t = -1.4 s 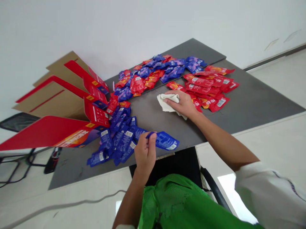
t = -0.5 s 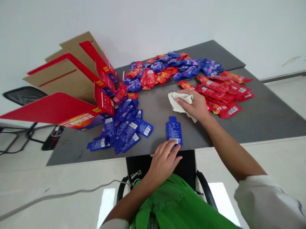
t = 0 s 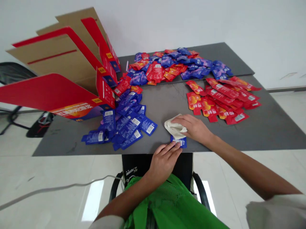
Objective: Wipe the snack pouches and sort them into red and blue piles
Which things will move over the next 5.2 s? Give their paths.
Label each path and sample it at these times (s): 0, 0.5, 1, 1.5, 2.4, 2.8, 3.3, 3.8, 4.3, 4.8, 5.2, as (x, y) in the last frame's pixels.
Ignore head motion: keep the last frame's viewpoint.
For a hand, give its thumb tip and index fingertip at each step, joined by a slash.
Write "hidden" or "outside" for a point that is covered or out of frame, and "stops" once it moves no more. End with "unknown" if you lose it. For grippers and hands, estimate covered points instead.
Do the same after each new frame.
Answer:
white cloth: (175, 127) (173, 142) (177, 111) (175, 128) (177, 118) (206, 134) (214, 137) (213, 137) stops
blue snack pouch: (178, 140) (177, 126) (178, 134) (179, 141) (178, 135) (179, 134) (183, 132) (185, 141) (188, 129) (210, 89) (205, 90)
left hand: (178, 155)/(183, 151) (178, 154)/(180, 155) (179, 155)/(183, 151) (178, 155)/(183, 151) (178, 155)/(182, 152) (184, 138)/(180, 128) (194, 145)/(182, 126) (186, 154)/(183, 140) (178, 120)/(179, 124) (213, 88)/(210, 90) (212, 92)/(204, 89)
right hand: (178, 129)/(170, 122) (179, 142)/(169, 135) (179, 113)/(173, 103) (177, 130)/(170, 122) (178, 120)/(174, 113) (203, 131)/(207, 121) (213, 133)/(218, 126) (212, 133)/(217, 125) (212, 134)/(214, 125) (211, 135)/(212, 127) (213, 135)/(213, 128)

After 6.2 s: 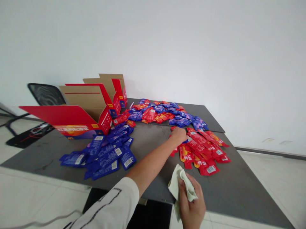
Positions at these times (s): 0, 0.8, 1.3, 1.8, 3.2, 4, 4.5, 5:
blue snack pouch: hidden hidden (161, 127) (115, 138) (106, 146) stops
red snack pouch: (150, 115) (150, 115) (150, 115) (150, 115) (150, 115) (150, 115) (150, 114) (151, 109)

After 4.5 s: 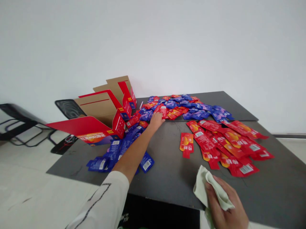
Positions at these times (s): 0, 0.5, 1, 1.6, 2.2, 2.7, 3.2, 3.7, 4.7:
white cloth: (209, 189) (210, 189) (211, 188) (212, 187) (211, 186) (211, 186) (211, 187) (183, 174) (164, 179)
red snack pouch: (162, 112) (162, 106) (176, 151) (162, 170) (164, 171) (166, 175) (168, 174) (168, 173) (168, 162)
left hand: (164, 120)/(163, 116) (156, 109)/(159, 109) (171, 157)/(168, 159) (163, 179)/(163, 176) (166, 192)/(160, 170) (170, 202)/(172, 195) (170, 211)/(177, 197) (169, 210)/(176, 203) (170, 211)/(175, 203)
right hand: (208, 189)/(212, 179) (208, 188)/(212, 178) (208, 185)/(214, 176) (208, 182)/(216, 174) (207, 181)/(216, 174) (207, 181)/(215, 174) (206, 181)/(215, 175) (180, 174)/(181, 164) (168, 183)/(160, 171)

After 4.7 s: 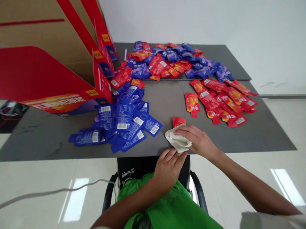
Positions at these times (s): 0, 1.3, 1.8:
white cloth: (178, 139) (200, 113) (219, 146)
red snack pouch: (179, 123) (180, 132) (180, 134)
left hand: (183, 160)/(187, 154) (188, 156)/(188, 151) (183, 127)/(177, 116)
right hand: (181, 141)/(174, 133) (198, 115)/(200, 103) (217, 143)/(220, 136)

